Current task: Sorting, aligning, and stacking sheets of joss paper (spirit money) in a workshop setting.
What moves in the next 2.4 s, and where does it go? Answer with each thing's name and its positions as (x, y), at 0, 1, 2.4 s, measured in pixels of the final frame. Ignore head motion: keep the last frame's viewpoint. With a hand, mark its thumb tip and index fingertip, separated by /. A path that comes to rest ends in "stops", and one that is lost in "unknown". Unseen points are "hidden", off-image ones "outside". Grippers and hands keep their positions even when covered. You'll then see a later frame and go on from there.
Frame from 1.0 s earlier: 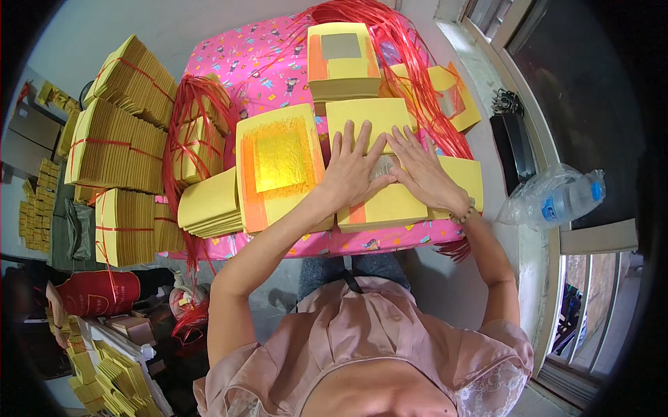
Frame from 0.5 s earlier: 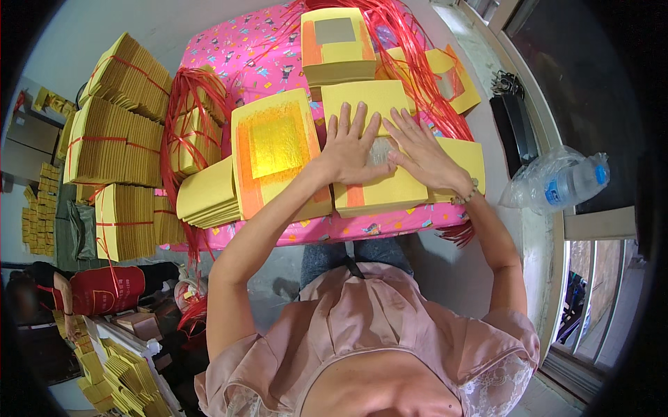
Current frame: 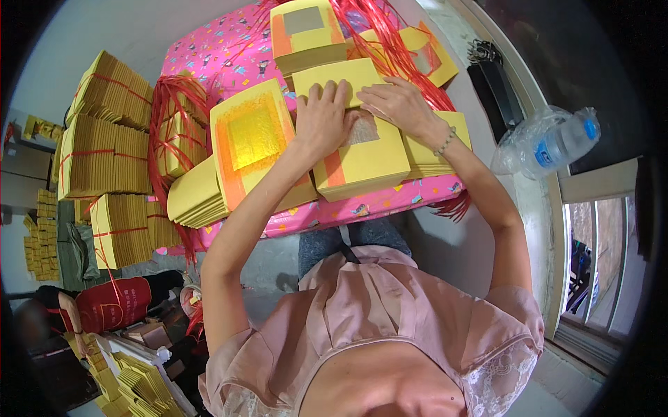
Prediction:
folded yellow joss paper sheet: (336, 80) (435, 123) (428, 142)
left hand: (356, 116)/(345, 82) (434, 211)/(449, 181) (418, 193)/(427, 164)
right hand: (366, 108)/(365, 96) (467, 131)/(461, 122) (454, 149)/(462, 138)

